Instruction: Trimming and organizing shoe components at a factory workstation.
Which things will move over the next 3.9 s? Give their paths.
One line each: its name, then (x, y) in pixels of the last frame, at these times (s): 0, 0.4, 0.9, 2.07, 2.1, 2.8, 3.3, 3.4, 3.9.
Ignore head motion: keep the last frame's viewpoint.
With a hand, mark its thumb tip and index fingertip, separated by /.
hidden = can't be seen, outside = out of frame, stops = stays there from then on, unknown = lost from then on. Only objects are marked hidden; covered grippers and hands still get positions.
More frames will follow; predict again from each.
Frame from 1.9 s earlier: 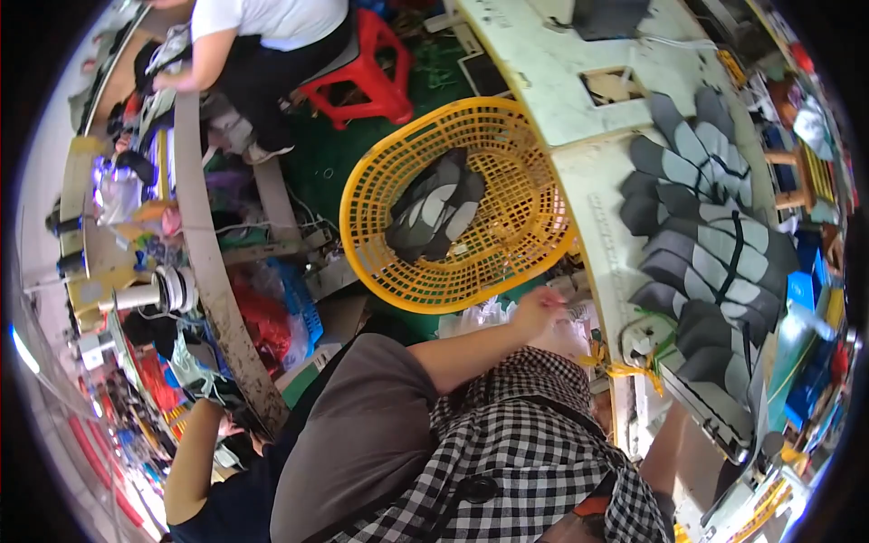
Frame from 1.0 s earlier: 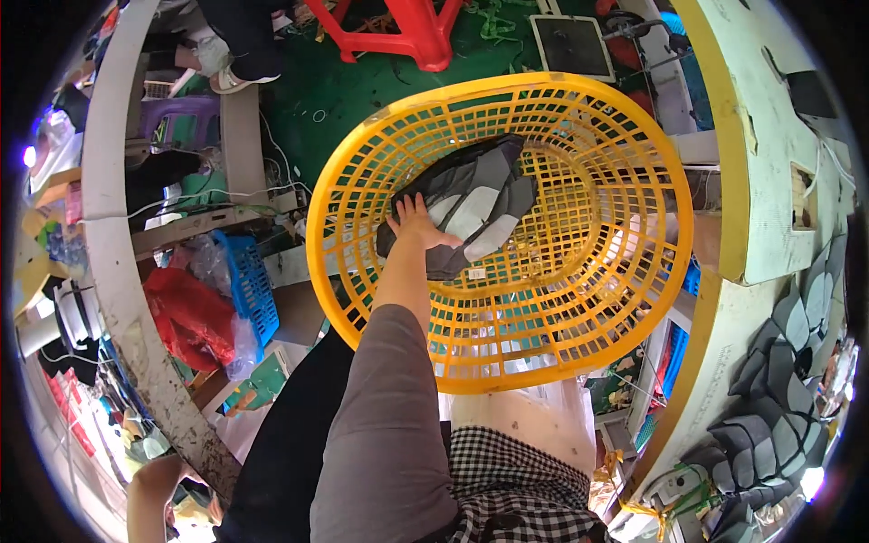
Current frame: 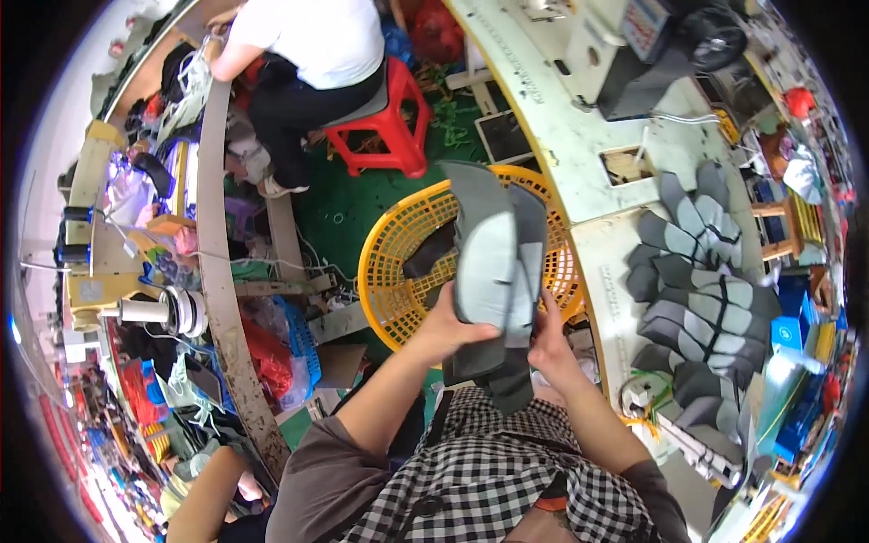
stack of gray shoe pieces: (492, 278) (587, 352) (608, 335) (616, 406) (621, 410) (662, 510) (708, 469) (708, 467) (709, 459)
gray shoe piece with light patch: hidden hidden hidden hidden hidden (658, 493) (715, 468) (718, 464) (721, 421)
left hand: (493, 328)/(473, 281) (518, 368)/(542, 342) (592, 295)/(614, 292) (629, 417)/(678, 337) (630, 426)/(680, 342) (619, 521)/(687, 466) (701, 463)/(733, 421) (700, 460)/(732, 418) (716, 452)/(744, 407)
right hand: (528, 348)/(541, 296) (624, 347)/(579, 315) (618, 397)/(625, 316) (634, 419)/(682, 364) (627, 425)/(673, 367) (636, 517)/(676, 480) (707, 500)/(704, 490) (714, 495)/(712, 483) (722, 481)/(725, 469)

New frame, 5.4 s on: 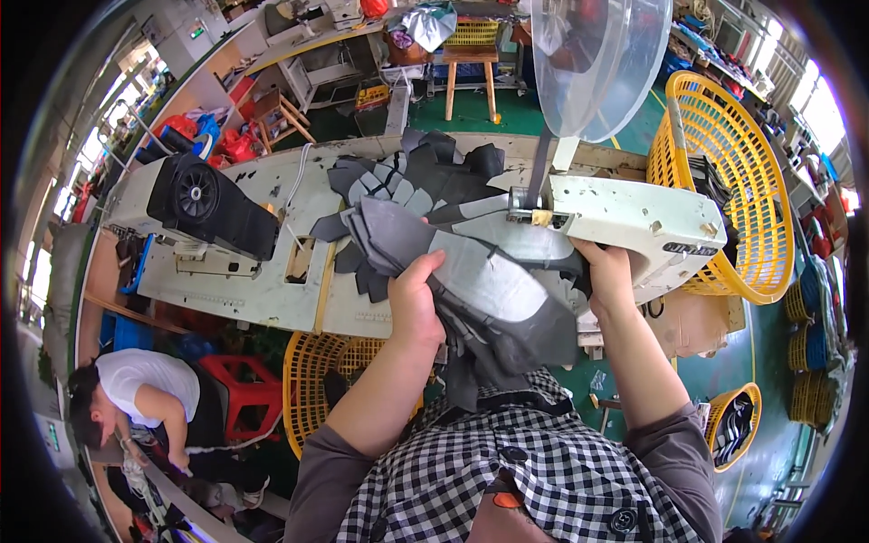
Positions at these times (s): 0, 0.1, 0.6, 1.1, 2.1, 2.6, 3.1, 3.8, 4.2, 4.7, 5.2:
stack of gray shoe pieces: (459, 292) (454, 291) (426, 324) (457, 326) (402, 289) (446, 310) (425, 303) (463, 302) (411, 246) (419, 236) (465, 312)
gray shoe piece with light patch: hidden hidden (474, 304) (507, 265) (522, 235) hidden hidden hidden hidden hidden hidden
gray shoe piece with light patch: hidden hidden hidden hidden (511, 313) (507, 263) (509, 238) (509, 238) hidden hidden hidden
gray shoe piece with light patch: hidden hidden hidden hidden hidden hidden hidden (506, 339) (514, 262) (510, 241) (517, 237)
left hand: (435, 259)/(432, 232) (437, 269)/(440, 251) (419, 295)/(437, 282) (434, 265)/(442, 249) (453, 297)/(425, 252) (434, 266)/(416, 244) (450, 297)/(430, 262) (475, 308)/(477, 252) (457, 247)/(433, 224) (463, 239)/(440, 221) (467, 316)/(460, 270)
right hand: (576, 235)/(581, 222) (579, 251)/(599, 231) (507, 359)/(527, 311) (585, 272)/(586, 263) (581, 323)/(584, 309) (580, 257)/(577, 250) (578, 319)/(539, 306) (519, 381)/(520, 355) (580, 271)/(581, 265) (583, 237)/(579, 232) (517, 378)/(529, 354)

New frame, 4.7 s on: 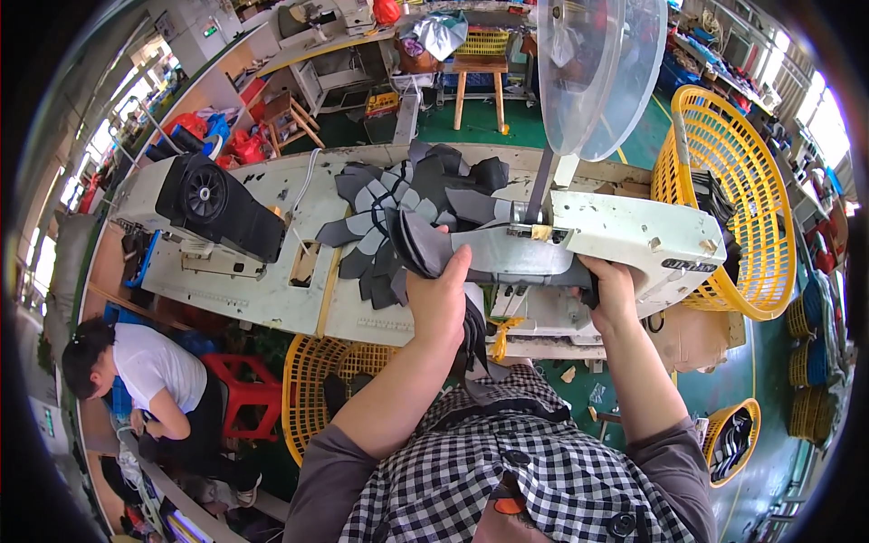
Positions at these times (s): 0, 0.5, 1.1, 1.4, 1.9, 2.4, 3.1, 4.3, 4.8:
stack of gray shoe pieces: (422, 247) (464, 323) (426, 262) (426, 236) (472, 316) (411, 265) (493, 355) (487, 277) (512, 252)
gray shoe piece with light patch: hidden (505, 362) (514, 277) (514, 251) (521, 253) hidden hidden hidden hidden
gray shoe piece with light patch: hidden hidden hidden hidden (502, 354) (517, 279) (517, 252) hidden hidden
left hand: (466, 251)/(443, 232) (466, 328)/(461, 282) (477, 264)/(453, 241) (471, 239)/(450, 225) (461, 312)/(463, 280) (456, 256)/(432, 240) (490, 370)/(509, 318) (468, 264)/(455, 250) (490, 323)/(484, 315)
right hand: (585, 252)/(581, 247) (514, 390)/(527, 367) (582, 276)/(579, 268) (583, 258)/(580, 249) (508, 387)/(526, 363) (589, 276)/(590, 269) (535, 367)/(583, 322) (585, 263)/(578, 258) (553, 325)/(549, 316)

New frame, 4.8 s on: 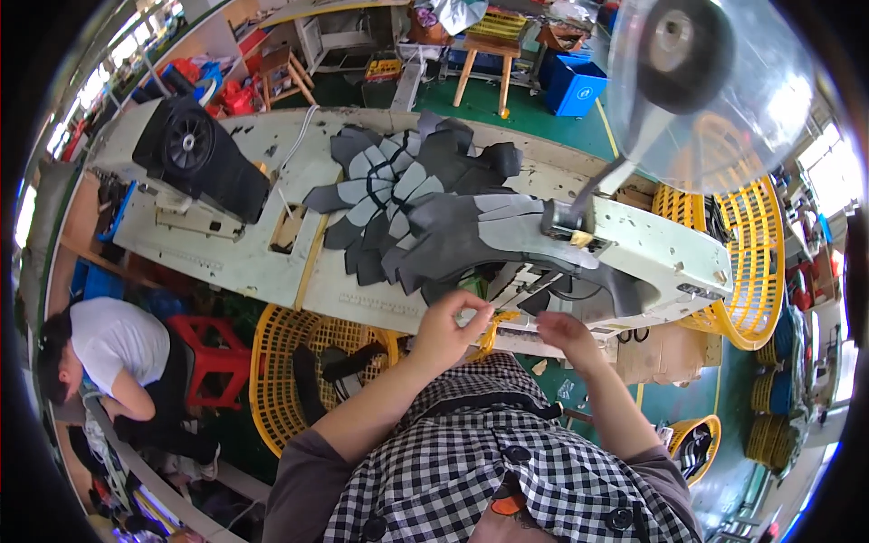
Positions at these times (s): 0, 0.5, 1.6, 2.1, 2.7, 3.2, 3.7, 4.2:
stack of gray shoe pieces: hidden hidden (349, 391) (335, 377) (342, 381) (331, 385) (323, 394) (331, 449)
left hand: (489, 317)/(482, 307) (469, 250)/(445, 236) (385, 383)/(381, 377) (333, 377)/(321, 376) (343, 404)/(327, 401) (344, 404)/(329, 403) (338, 429)/(326, 414) (312, 434)/(341, 427)
right hand: (548, 325)/(544, 314) (559, 231)/(555, 225) (621, 301)/(622, 298) (624, 275)/(625, 269) (659, 304)/(655, 296) (594, 296)/(595, 287) (425, 387)/(412, 387) (314, 413)/(296, 396)

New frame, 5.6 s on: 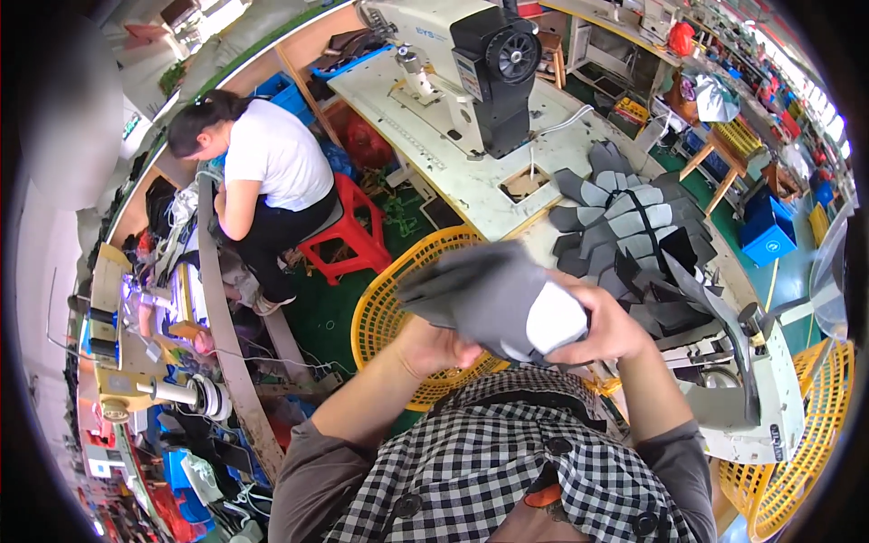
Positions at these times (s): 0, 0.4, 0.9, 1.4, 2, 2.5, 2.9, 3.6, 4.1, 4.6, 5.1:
stack of gray shoe pieces: (500, 305) (525, 289) (570, 298) (658, 352) (653, 341) (654, 344) (647, 319) (664, 281) (651, 284) (653, 313) (664, 313)
gray shoe piece with light patch: hidden (574, 295) (706, 344) (701, 375) (711, 355) (728, 339) (728, 339) (728, 339) hidden hidden hidden
gray shoe piece with light patch: hidden hidden hidden hidden hidden hidden hidden (707, 371) (719, 351) (729, 334) (729, 334)
left hand: (440, 279)/(490, 286) (536, 353)/(546, 265) (580, 309)/(607, 259) (659, 363)/(698, 318) (660, 325)/(677, 309) (659, 340)/(678, 316) (665, 333)/(673, 293) (671, 308)/(677, 245) (667, 312)/(660, 275) (669, 317)/(667, 283) (674, 336)/(700, 284)
right hand: (562, 361)/(545, 306) (568, 347)/(553, 294) (653, 386)/(697, 356) (697, 437)/(705, 427) (734, 384)/(728, 375) (676, 429)/(670, 393) (614, 409)/(658, 373) (649, 459)/(659, 428) (731, 391)/(725, 395) (701, 405)/(698, 385) (666, 446)/(683, 428)

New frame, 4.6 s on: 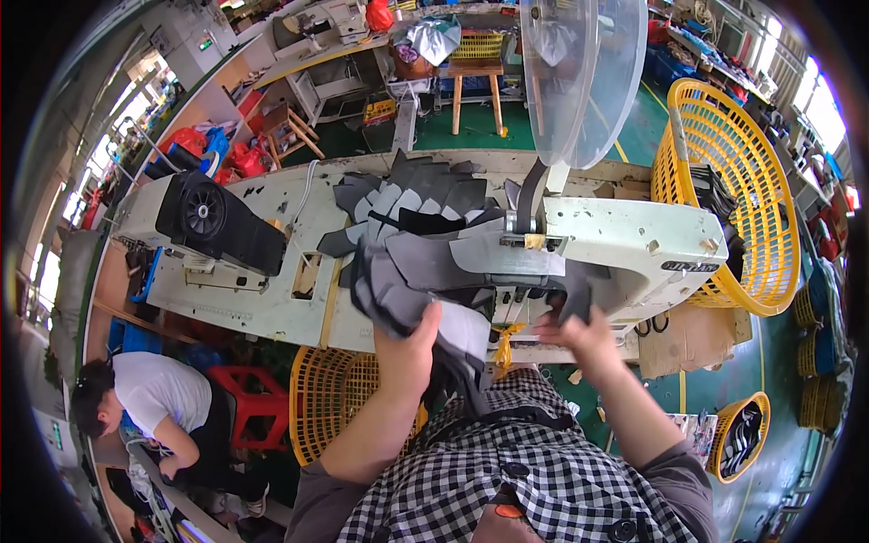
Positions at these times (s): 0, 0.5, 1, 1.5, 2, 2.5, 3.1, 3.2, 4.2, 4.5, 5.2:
stack of gray shoe pieces: (421, 312) (388, 333) (411, 263) (436, 312) (384, 341) (413, 264) (428, 318) (433, 316) (432, 256) (425, 241) (422, 313)
gray shoe piece with light patch: hidden (494, 365) (509, 283) (505, 259) (505, 259) hidden hidden hidden hidden hidden hidden
gray shoe piece with light patch: hidden hidden hidden hidden (499, 350) (510, 282) (507, 256) (507, 256) hidden hidden hidden
gray shoe piece with light patch: hidden hidden hidden hidden hidden hidden (465, 351) (466, 353) (515, 283) (512, 270) (511, 254)
left hand: (437, 302)/(414, 275) (428, 332)/(398, 276) (452, 272)/(425, 256) (451, 283)/(428, 252) (431, 347)/(397, 282) (447, 275)/(420, 246) (432, 326)/(417, 275) (429, 329)/(413, 272) (465, 269)/(432, 233) (464, 257)/(438, 228) (441, 327)/(419, 276)
right hand: (563, 320)/(554, 298) (561, 384)/(569, 350) (588, 273)/(586, 261) (551, 343)/(540, 312) (583, 348)/(584, 332) (575, 274)/(572, 262) (492, 397)/(502, 346) (498, 390)/(513, 338) (576, 276)/(575, 270) (577, 254)/(578, 242) (545, 378)/(552, 359)

